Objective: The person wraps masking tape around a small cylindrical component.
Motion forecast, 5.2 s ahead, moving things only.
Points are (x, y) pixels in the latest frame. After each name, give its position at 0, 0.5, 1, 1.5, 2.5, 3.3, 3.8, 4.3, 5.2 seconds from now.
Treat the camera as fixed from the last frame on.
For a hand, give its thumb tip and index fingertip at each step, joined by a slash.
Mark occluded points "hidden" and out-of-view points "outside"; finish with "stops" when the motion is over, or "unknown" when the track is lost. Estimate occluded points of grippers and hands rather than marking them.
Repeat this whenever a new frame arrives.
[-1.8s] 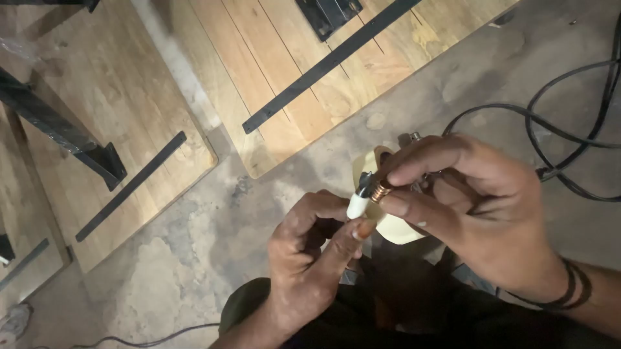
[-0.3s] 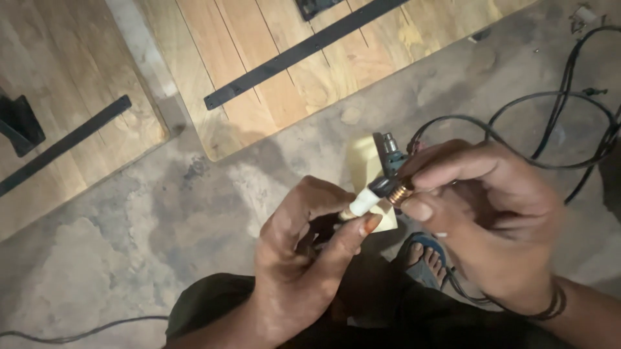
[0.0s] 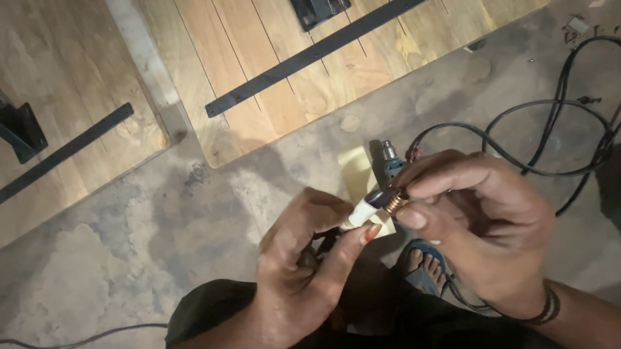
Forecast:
drill bit with tape collar: (361, 213) (341, 227) (344, 233) (342, 230) (348, 228) (347, 230) (347, 226) (351, 186) (410, 199)
masking tape roll: (363, 179) (380, 178) (402, 184) (403, 184) (402, 183) (404, 181) (411, 182) (384, 172) (444, 209)
brass threaded insert: (395, 202) (382, 225) (390, 235) (389, 232) (384, 225) (385, 230) (383, 227) hidden hidden
left hand: (362, 229)/(349, 221) (352, 246)/(336, 228) (351, 252)/(342, 233) (350, 249)/(343, 233) (350, 245)/(348, 229) (348, 248)/(346, 226) (351, 243)/(349, 228) (348, 206)/(346, 197) (397, 219)/(397, 209)
right hand: (412, 212)/(419, 189) (396, 239)/(413, 209) (398, 248)/(416, 220) (400, 249)/(411, 219) (397, 234)/(407, 208) (398, 244)/(405, 215) (398, 238)/(408, 213) unknown

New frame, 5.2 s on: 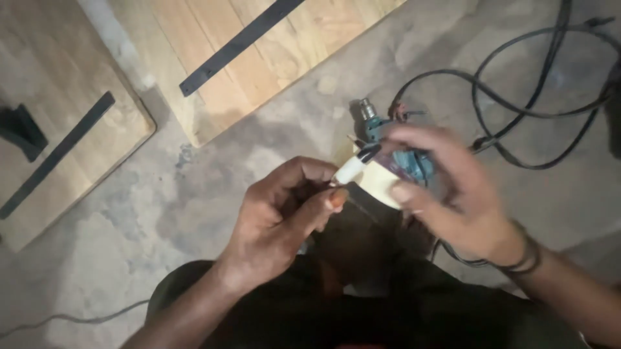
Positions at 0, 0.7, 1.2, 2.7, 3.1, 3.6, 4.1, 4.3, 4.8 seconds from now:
drill bit with tape collar: (348, 172) (329, 167) (329, 169) (340, 176) (341, 187) (338, 184) (339, 188) (344, 199) (338, 179)
masking tape roll: (388, 179) (354, 162) (346, 147) (362, 149) (338, 154) (361, 149) (349, 153) (349, 163) (366, 149)
left hand: (332, 194)/(338, 183) (318, 191)/(315, 176) (307, 191)/(323, 187) (317, 200)/(336, 215) (310, 205)/(332, 240) (325, 213)/(333, 207) (319, 213)/(338, 233) (319, 221)/(336, 252) (324, 215)/(335, 210)
right hand: (406, 186)/(406, 135) (355, 179)/(359, 152) (349, 172)/(359, 153) (360, 176)/(362, 155) (359, 192)/(348, 160) (361, 188)/(356, 152) (360, 193)/(358, 171) (362, 201)/(356, 173) (368, 187)/(363, 146)

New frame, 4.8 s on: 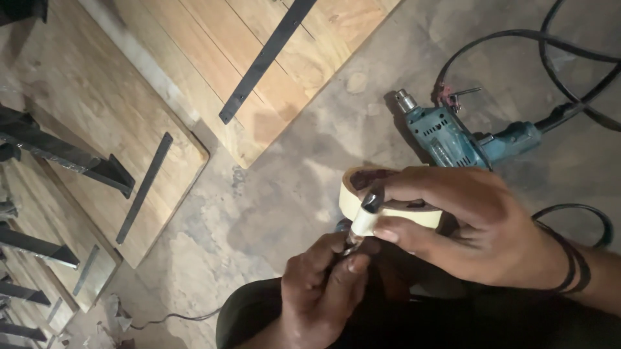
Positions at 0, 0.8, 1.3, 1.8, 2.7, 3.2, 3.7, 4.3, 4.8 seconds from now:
drill bit with tape collar: (363, 223) (372, 247) (368, 230) (366, 246) (350, 229) (362, 279) (363, 246) (371, 285) (360, 239)
masking tape roll: (384, 196) (378, 218) (386, 200) (361, 215) (359, 199) (346, 237) (377, 205) (360, 235) (378, 208)
left hand: (357, 257)/(369, 248) (359, 276)/(383, 284) (351, 262)/(372, 267) (338, 272)/(370, 313) (330, 252)/(358, 268) (332, 281)/(363, 312) (352, 266)/(365, 264) (346, 297)/(374, 320) (349, 264)/(365, 252)
right hand: (391, 240)/(380, 192) (393, 255)/(378, 223) (394, 247)/(382, 201) (388, 250)/(377, 212) (368, 238)/(355, 192) (377, 287)/(362, 275) (382, 261)/(359, 231) (392, 303)/(375, 274) (384, 253)/(358, 215)

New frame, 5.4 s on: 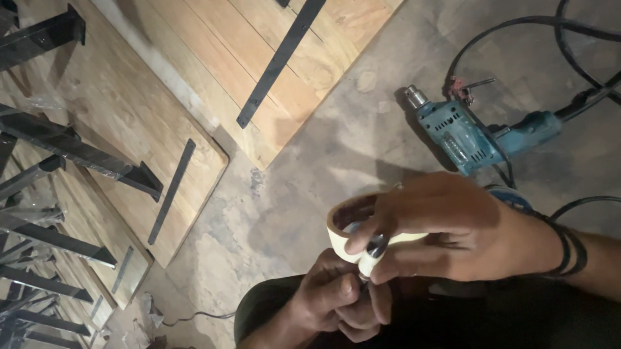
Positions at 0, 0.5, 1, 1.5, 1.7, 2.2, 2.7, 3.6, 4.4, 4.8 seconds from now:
drill bit with tape collar: (368, 264) (368, 215) (373, 233) (358, 216) (350, 212) (355, 218) (358, 221) (377, 233) (359, 213) (365, 212)
masking tape roll: (363, 224) (382, 197) (379, 207) (385, 198) (387, 195) (387, 184) (379, 185) (388, 195) (400, 219) (404, 208)
left hand: (343, 279)/(380, 311) (360, 249)/(367, 236) (348, 264)/(379, 281) (346, 236)/(361, 224) (342, 234)/(343, 220) (339, 239)/(362, 231) (336, 237)/(372, 248) (351, 256)/(387, 267) (344, 239)/(340, 223) (348, 243)/(350, 231)
right hand: (378, 273)/(360, 242) (386, 225)/(365, 191) (389, 250)/(372, 212) (374, 233)/(364, 206) (375, 228)/(367, 204) (382, 228)/(377, 209) (376, 229)/(371, 204) (386, 246)/(375, 210) (385, 220)/(386, 210) (386, 225)/(387, 205)

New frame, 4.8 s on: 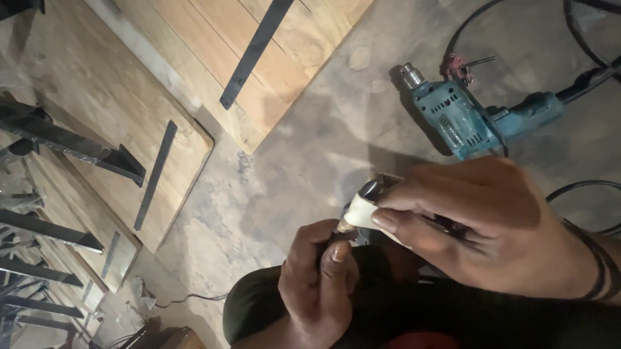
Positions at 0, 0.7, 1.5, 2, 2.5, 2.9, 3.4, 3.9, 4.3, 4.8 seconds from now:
drill bit with tape collar: (358, 211) (359, 206) (357, 231) (357, 220) (357, 227) (354, 220) (347, 227) (354, 221) (362, 213) (367, 229)
masking tape roll: (402, 211) (392, 205) (352, 202) (380, 203) (371, 192) (379, 191) (363, 195) (371, 203) (383, 196) (366, 199)
left hand: (339, 243)/(342, 229) (334, 240)/(348, 233) (326, 242)/(357, 277) (343, 250)/(356, 234) (329, 254)/(362, 279) (345, 254)/(372, 243) (320, 249)/(351, 278) (330, 239)/(359, 258) (330, 252)/(354, 255) (329, 255)/(353, 304)
right hand: (382, 231)/(383, 207) (384, 214)/(382, 199) (378, 229)/(362, 188) (372, 233)/(356, 189) (370, 243)/(358, 189) (373, 233)/(363, 194) (364, 243)/(350, 180) (368, 241)/(351, 216) (382, 226)/(360, 188) (374, 237)/(364, 200)

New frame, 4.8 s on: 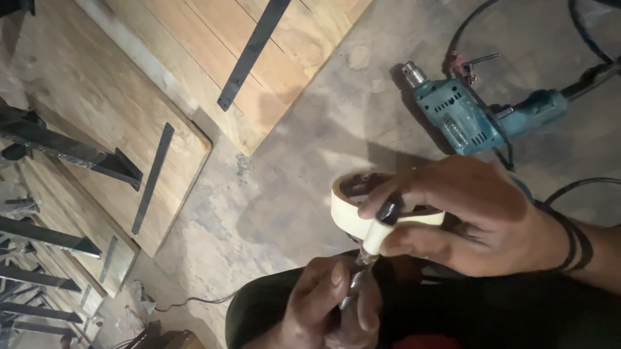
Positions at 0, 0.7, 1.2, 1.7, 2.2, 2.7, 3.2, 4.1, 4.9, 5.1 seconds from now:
drill bit with tape collar: (376, 238) (362, 205) (410, 179) (390, 94) (352, 59) (346, 53) (344, 56) (341, 62) stops
masking tape roll: (375, 207) (381, 194) (400, 180) (397, 123) (347, 88) (341, 83) (339, 88) (327, 91) stops
left hand: (336, 264)/(362, 315) (342, 242)/(368, 264) (409, 217)/(417, 231) (378, 98)/(378, 95) (349, 55)/(346, 54) (344, 52)/(341, 49) (346, 55)/(341, 54) (346, 60)/(343, 57) stops
right hand: (385, 246)/(372, 208) (377, 212)/(371, 186) (416, 182)/(404, 176) (392, 101)/(381, 101) (347, 71)/(339, 76) (342, 66)/(333, 79) (338, 68)/(330, 81) (332, 74)/(323, 75) (331, 72)/(340, 62) (331, 74)/(340, 60)

